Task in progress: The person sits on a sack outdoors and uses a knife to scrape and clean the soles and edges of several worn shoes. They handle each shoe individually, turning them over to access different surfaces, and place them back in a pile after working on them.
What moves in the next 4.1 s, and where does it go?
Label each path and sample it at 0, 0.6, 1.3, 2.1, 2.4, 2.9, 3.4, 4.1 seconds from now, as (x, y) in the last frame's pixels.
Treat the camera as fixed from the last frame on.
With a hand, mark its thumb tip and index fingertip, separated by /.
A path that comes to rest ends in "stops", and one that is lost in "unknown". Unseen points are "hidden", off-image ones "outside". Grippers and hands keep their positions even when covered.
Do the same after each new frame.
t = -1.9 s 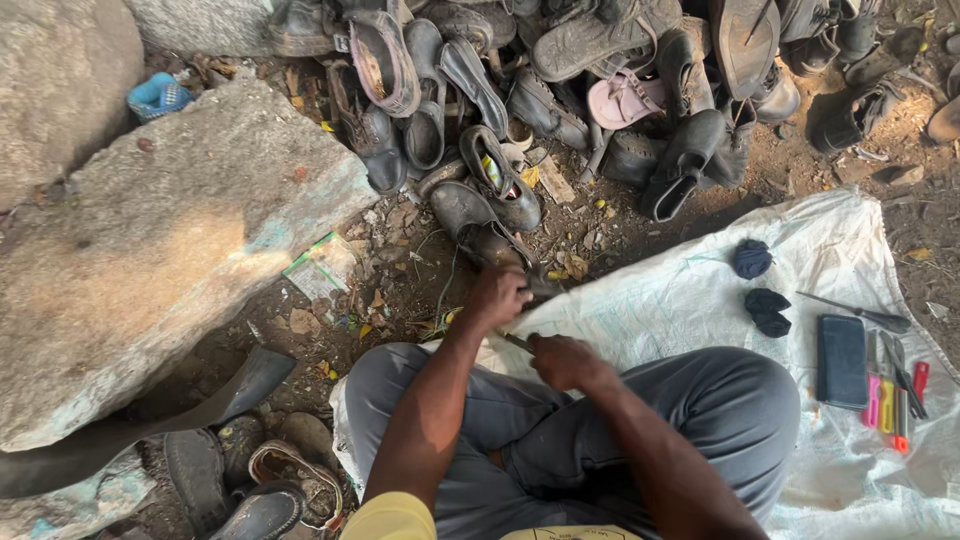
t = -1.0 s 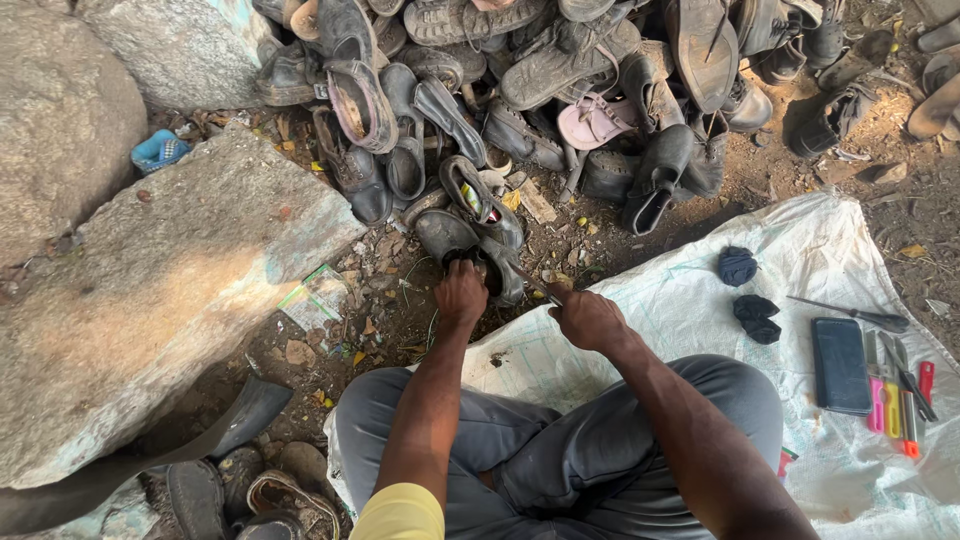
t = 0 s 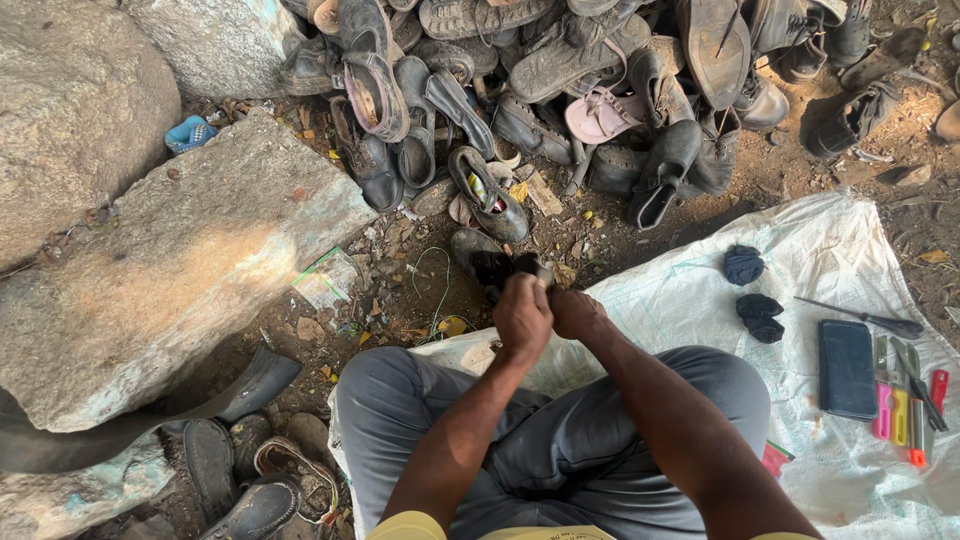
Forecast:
knife: (528, 265) (530, 254) (817, 91) (754, 177) (596, 244) (557, 267) (518, 284) (500, 284)
worn black leather shoe (upper): (497, 266) (490, 272) (499, 269) (491, 264) (473, 289) (462, 258) (450, 275) (448, 276)
dark crumpled sock: hidden hidden (712, 164) (735, 231) stops
left hand: (536, 279)/(530, 278) (513, 269)/(510, 267) (475, 252)/(466, 241) (532, 322)/(525, 290) (532, 297)/(523, 286) (507, 269)/(494, 264) (484, 263)/(471, 257) (481, 263)/(479, 254)
right hand: (555, 317)/(556, 308) (532, 279)/(532, 250) (745, 132)/(762, 118) (711, 216)/(736, 196) (601, 280)/(590, 266) (564, 291)/(565, 289) (526, 298)/(529, 293) (508, 291)/(514, 301)

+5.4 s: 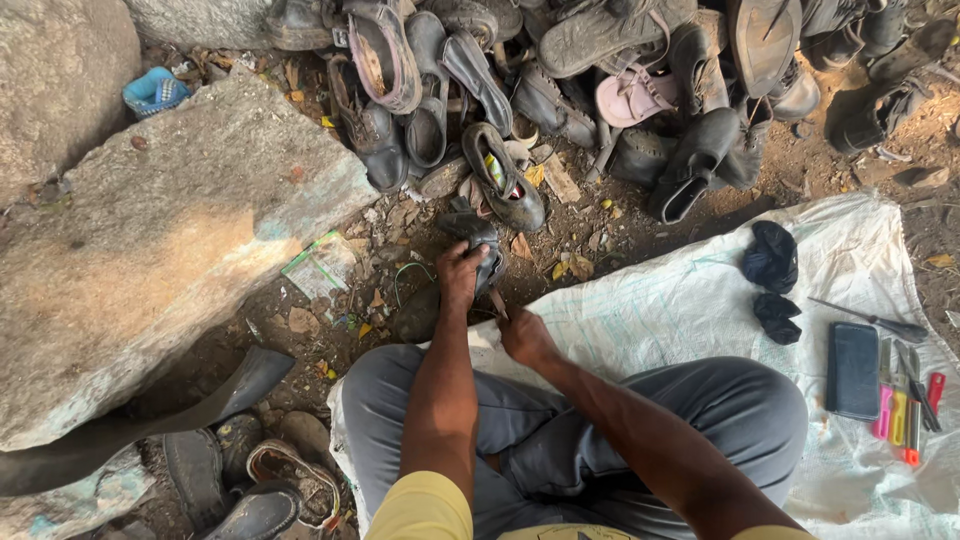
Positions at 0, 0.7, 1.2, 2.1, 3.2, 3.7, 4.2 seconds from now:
knife: (498, 305) (492, 315) (500, 321) (495, 307) (506, 285) (499, 281) (496, 283)
worn black leather shoe (upper): (458, 270) (462, 265) (461, 274) (457, 278) (477, 251) stops
left hand: (487, 248)/(485, 244) (478, 243)/(476, 240) (492, 294)/(470, 264) (470, 300)/(466, 270) (486, 274)/(474, 261) stops
right hand: (500, 321)/(504, 315) (499, 341)/(504, 336) (501, 336)/(504, 319) (502, 323)/(507, 316) (511, 297)/(508, 291) (502, 297)/(503, 282) (498, 307)/(503, 286)

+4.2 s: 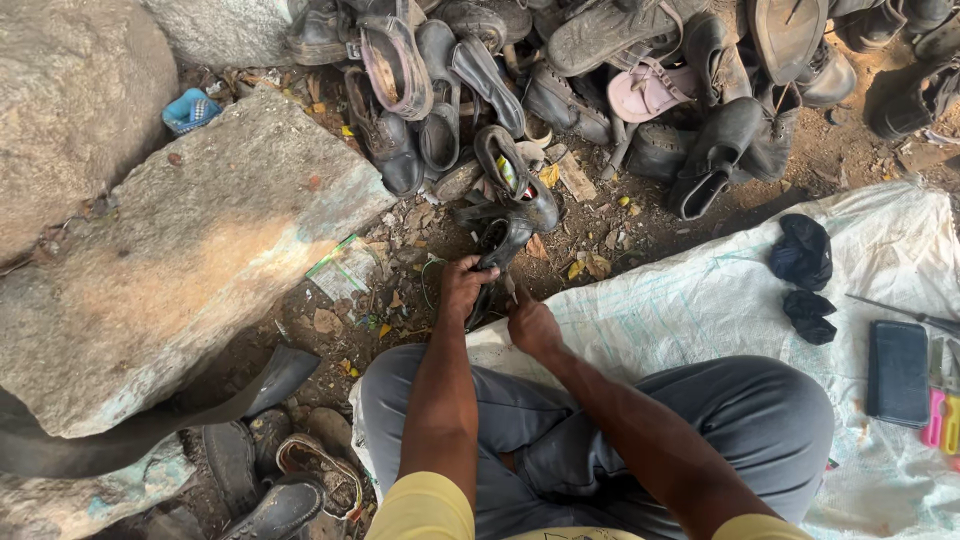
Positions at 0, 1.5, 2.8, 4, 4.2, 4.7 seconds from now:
knife: (510, 287) (549, 288) (540, 330) (568, 326) (549, 320) (542, 292)
worn black leather shoe (upper): (494, 253) (518, 244) (515, 250) (488, 249) (471, 253) (441, 275)
left hand: (498, 274)/(494, 264) (537, 277)/(528, 284) (529, 269)/(521, 277) (516, 280)/(490, 274) (498, 295)/(468, 289) (502, 294)/(484, 277)
right hand: (511, 310)/(517, 289) (549, 295)/(546, 275) (542, 339)/(539, 345) (578, 350)/(575, 331) (554, 331)/(559, 313) (542, 317)/(546, 288)

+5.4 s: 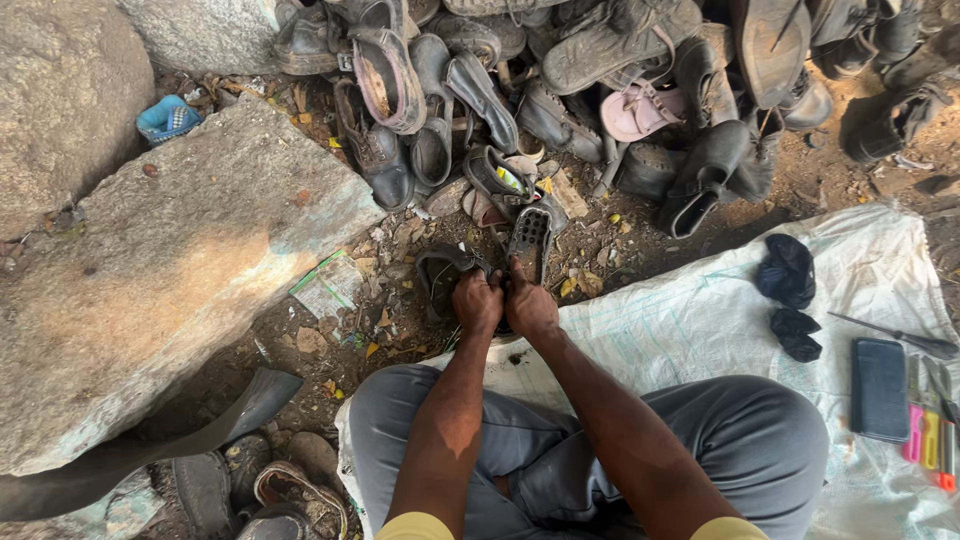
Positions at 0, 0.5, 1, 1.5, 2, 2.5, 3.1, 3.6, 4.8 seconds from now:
knife: hidden hidden (503, 313) (494, 318) (492, 312) (488, 317) (486, 299) (503, 300) (499, 296)
worn black leather shoe (upper): (449, 278) (444, 273) (445, 275) (441, 271) (446, 275) (445, 273) (440, 260) (476, 252) (489, 241)
dark shoe sole with grid heel: (523, 262) (521, 259) (521, 270) (527, 280) (529, 285) (530, 290) (530, 275) (547, 266) (549, 269)
left hand: (498, 273)/(486, 277) (494, 265)/(480, 275) (493, 268)/(476, 279) (487, 266)/(470, 276) (484, 288)/(468, 290) (479, 282)/(462, 280) (466, 261)/(460, 257) (512, 269)/(500, 255) (522, 270)/(503, 258)
right hand: (508, 282)/(513, 254) (506, 310)/(510, 285) (502, 322)/(503, 306) (494, 332)/(493, 321) (494, 324)/(496, 303) (485, 330)/(475, 324) (488, 320)/(489, 296) (502, 309)/(501, 288) (505, 310)/(496, 309)

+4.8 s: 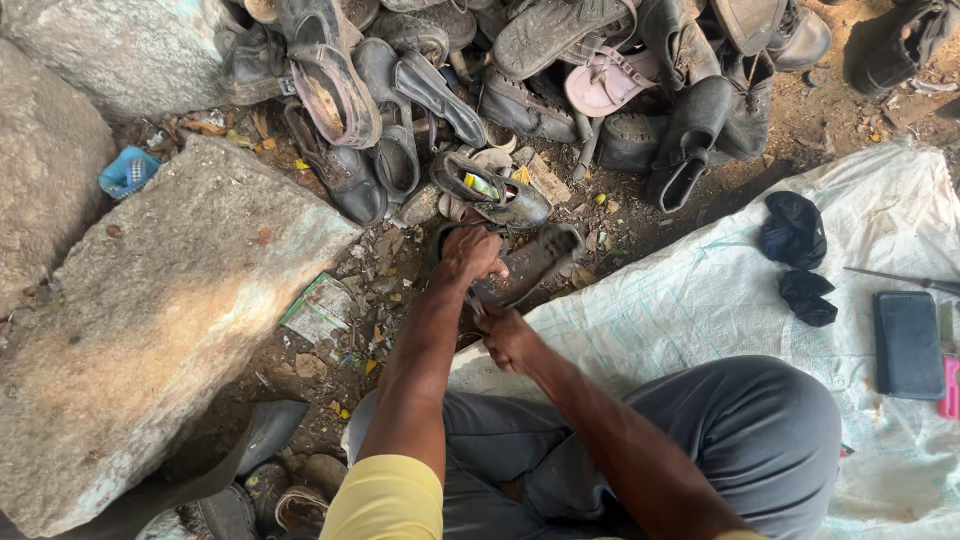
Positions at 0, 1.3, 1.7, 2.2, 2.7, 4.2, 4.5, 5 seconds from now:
knife: (474, 305) outside (588, 234) (640, 207) (613, 197) (502, 278) (516, 294) (519, 288)
worn black leather shoe (upper): (462, 247) outside hidden hidden hidden hidden hidden hidden
dark shoe sole with grid heel: (526, 268) (526, 269) (519, 278) (393, 345) hidden hidden hidden hidden
black strap shoe with colorful stuffing: (490, 191) (490, 191) (490, 191) (490, 191) (490, 191) (490, 250) stops
left hand: (500, 273)/(478, 263) (500, 298)/(471, 277) (487, 286)/(477, 289) (345, 387)/(344, 381) (378, 390)/(379, 376) (486, 285)/(486, 273) stops
right hand: (480, 319)/(473, 318) outside (586, 265)/(596, 242) (609, 257)/(625, 225) (605, 246)/(599, 228) (520, 297)/(524, 277) (533, 320)/(538, 291) (540, 310)/(554, 323)

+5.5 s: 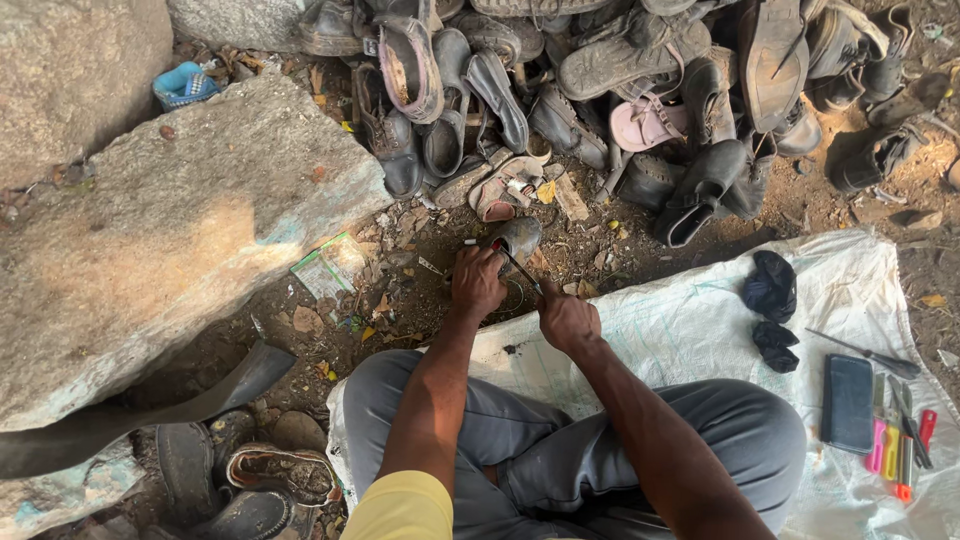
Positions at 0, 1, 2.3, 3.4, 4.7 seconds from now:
knife: (523, 273) (524, 282) (508, 300) stops
left hand: (494, 279)/(498, 264) (502, 280)/(499, 261) (503, 269)/(492, 259) (504, 263)/(493, 258) (499, 279)/(487, 281)
right hand: (538, 294)/(542, 295) (535, 296)/(538, 290) (514, 319)/(520, 315) (503, 319)/(504, 315) (502, 315)/(506, 297)

